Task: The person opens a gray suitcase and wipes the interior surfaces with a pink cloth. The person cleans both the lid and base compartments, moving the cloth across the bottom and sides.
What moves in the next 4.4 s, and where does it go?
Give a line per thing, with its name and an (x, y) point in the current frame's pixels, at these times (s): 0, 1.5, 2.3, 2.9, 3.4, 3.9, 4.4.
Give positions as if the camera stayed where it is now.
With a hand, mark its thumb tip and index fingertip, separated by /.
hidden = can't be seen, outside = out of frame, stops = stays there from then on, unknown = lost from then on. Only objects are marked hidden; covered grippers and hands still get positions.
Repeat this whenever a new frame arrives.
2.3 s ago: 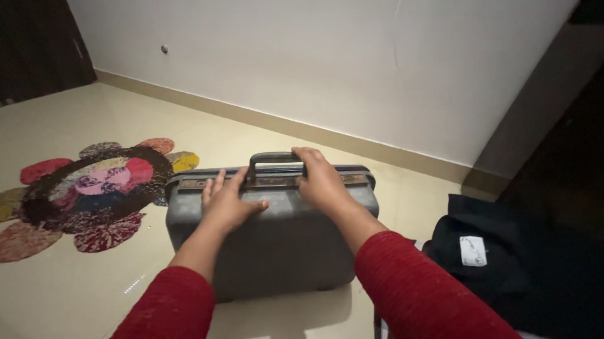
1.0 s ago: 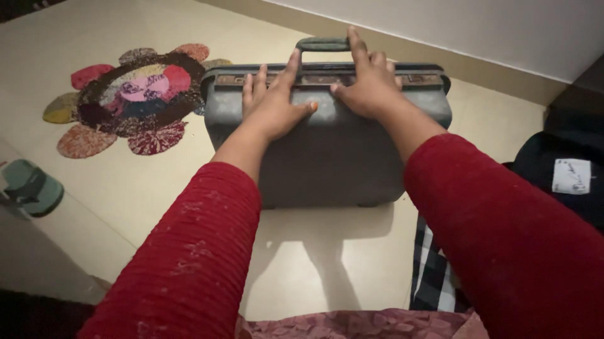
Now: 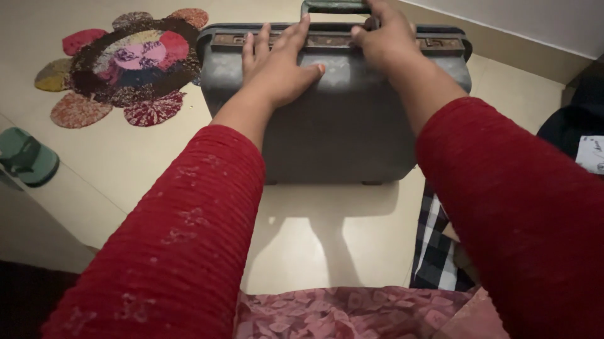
gray hard-shell suitcase: (333, 104) (336, 105) (331, 97) (321, 111) (336, 117) (337, 119) (339, 128)
left hand: (324, 70)/(305, 14) (324, 73)/(304, 19) (318, 84)/(304, 24) (251, 80)/(205, 28) (268, 93)/(233, 57) (198, 75)/(195, 88) (192, 92)/(221, 100)
right hand: (352, 31)/outside (352, 44)/(373, 12) (350, 56)/outside (349, 85)/(369, 21) (449, 68)/(508, 51) (482, 54)/(490, 81) (507, 56)/(468, 89)

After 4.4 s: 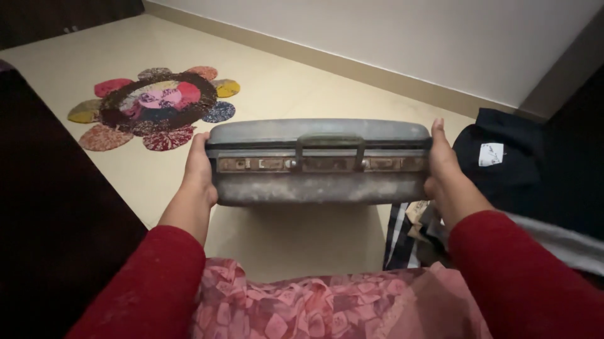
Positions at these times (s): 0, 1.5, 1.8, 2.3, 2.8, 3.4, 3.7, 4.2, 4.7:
gray hard-shell suitcase: (319, 163) (312, 192) (310, 193) (311, 192) (308, 193) (310, 194) (311, 194) (309, 196) (305, 196)
left hand: (207, 131)/(227, 138) (222, 189)/(223, 199) (222, 192)/(227, 205) (222, 188)/(229, 199) (229, 197)/(226, 211) (231, 195)/(224, 209) (231, 196)/(221, 209) (228, 199)/(221, 209) (223, 196)/(217, 208)
right hand: (438, 117)/(418, 138) (403, 196)/(402, 216) (400, 200)/(401, 223) (400, 197)/(400, 211) (393, 199)/(406, 219) (397, 198)/(412, 217) (396, 197)/(409, 215) (394, 202)/(406, 222) (390, 201)/(406, 219)

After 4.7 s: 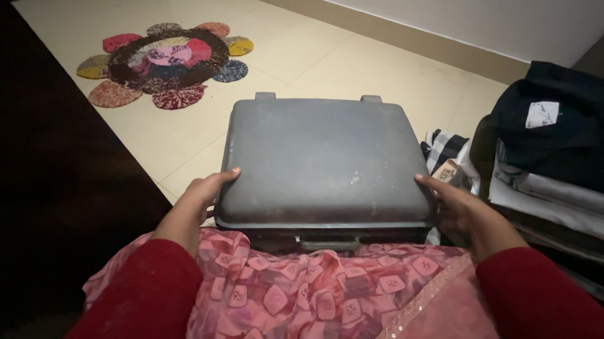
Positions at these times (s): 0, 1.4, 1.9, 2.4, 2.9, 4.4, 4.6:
gray hard-shell suitcase: (324, 171) (332, 161) (320, 157) (319, 158) (323, 159) (318, 150) (316, 151)
left hand: (237, 171)/(231, 184) (278, 218)/(221, 195) (268, 222)/(217, 195) (269, 224)/(218, 195) (270, 221)/(221, 194) (254, 212)/(230, 189) (253, 212)/(227, 190)
right hand: (418, 177)/(433, 197) (296, 225)/(283, 179) (283, 202)/(256, 173) (269, 206)/(247, 172) (272, 213)/(245, 175) (297, 190)/(299, 199) (292, 184)/(297, 200)

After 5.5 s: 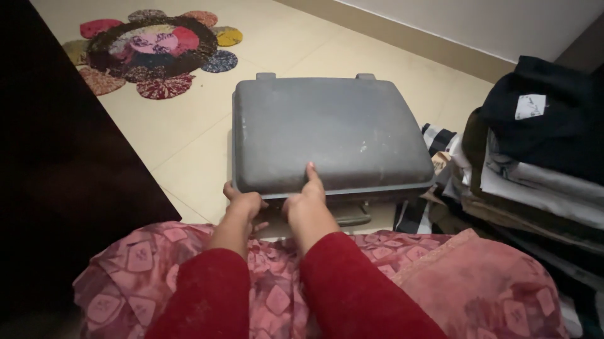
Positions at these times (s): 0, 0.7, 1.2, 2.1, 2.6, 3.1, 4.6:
gray hard-shell suitcase: (327, 143) (331, 145) (342, 152) (338, 146) stops
left hand: (263, 206)/(231, 180) (263, 204)/(228, 180) (273, 176)/(258, 197) (282, 175)/(263, 195) (281, 176)/(251, 195) (284, 179)/(233, 171) (288, 211)/(305, 166)
right hand: (310, 161)/(298, 192) (382, 154)/(383, 174) (375, 181)/(407, 199) (298, 221)/(345, 211) (301, 224)/(342, 212) (304, 222)/(336, 211) (321, 228)/(330, 217)

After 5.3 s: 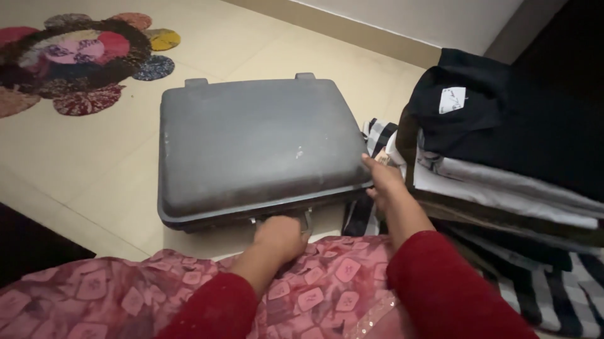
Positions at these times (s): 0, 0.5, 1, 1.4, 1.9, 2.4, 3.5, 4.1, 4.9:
gray hard-shell suitcase: (262, 153) (260, 155) (265, 153) (267, 148) (267, 150) (261, 152) (273, 140) (277, 144) (282, 169)
left hand: (304, 235)/(291, 235) (311, 234)/(301, 234) (310, 237)/(298, 240) (307, 236)/(295, 241) (307, 237)/(297, 239) (302, 232)/(307, 203) (271, 206)/(263, 189) (216, 168)/(157, 158) (159, 113)/(127, 81)
right hand: (364, 157)/(375, 162) (364, 159)/(370, 159) (360, 158)/(363, 167) (355, 146)/(356, 153) (356, 143)/(371, 147) (368, 154)/(357, 156) (352, 148)/(355, 152) (374, 142)/(365, 140) (401, 99)/(396, 104)

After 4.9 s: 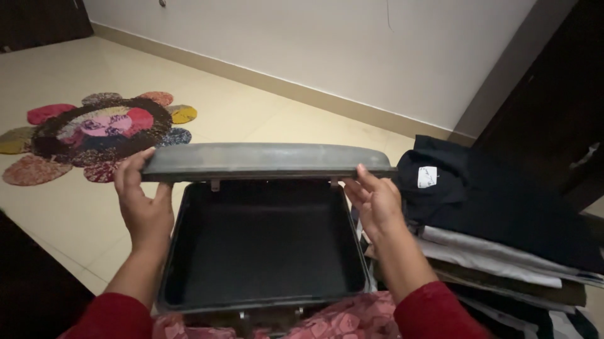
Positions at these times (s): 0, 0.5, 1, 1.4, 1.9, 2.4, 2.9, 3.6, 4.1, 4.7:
gray hard-shell suitcase: (267, 221) (271, 196) (253, 184) (247, 177) (251, 182) (249, 163) (255, 168) (262, 194) (264, 199) (262, 205)
left hand: (172, 175)/(152, 153) (159, 149)/(153, 131) (149, 115)/(140, 101) (137, 97)/(123, 84) (134, 90)/(129, 84) (155, 123)/(151, 122) (180, 141)/(177, 137) (190, 160)/(183, 149) (189, 171)/(184, 163) (183, 184)/(176, 172)
right hand: (362, 168)/(361, 170) (373, 165)/(386, 162) (346, 127)/(357, 98) (355, 99)/(360, 88) (342, 134)/(348, 124) (332, 128)/(336, 124) (332, 153)/(339, 142) (335, 169)/(339, 158) (337, 173)/(337, 161) (332, 176)/(331, 161)

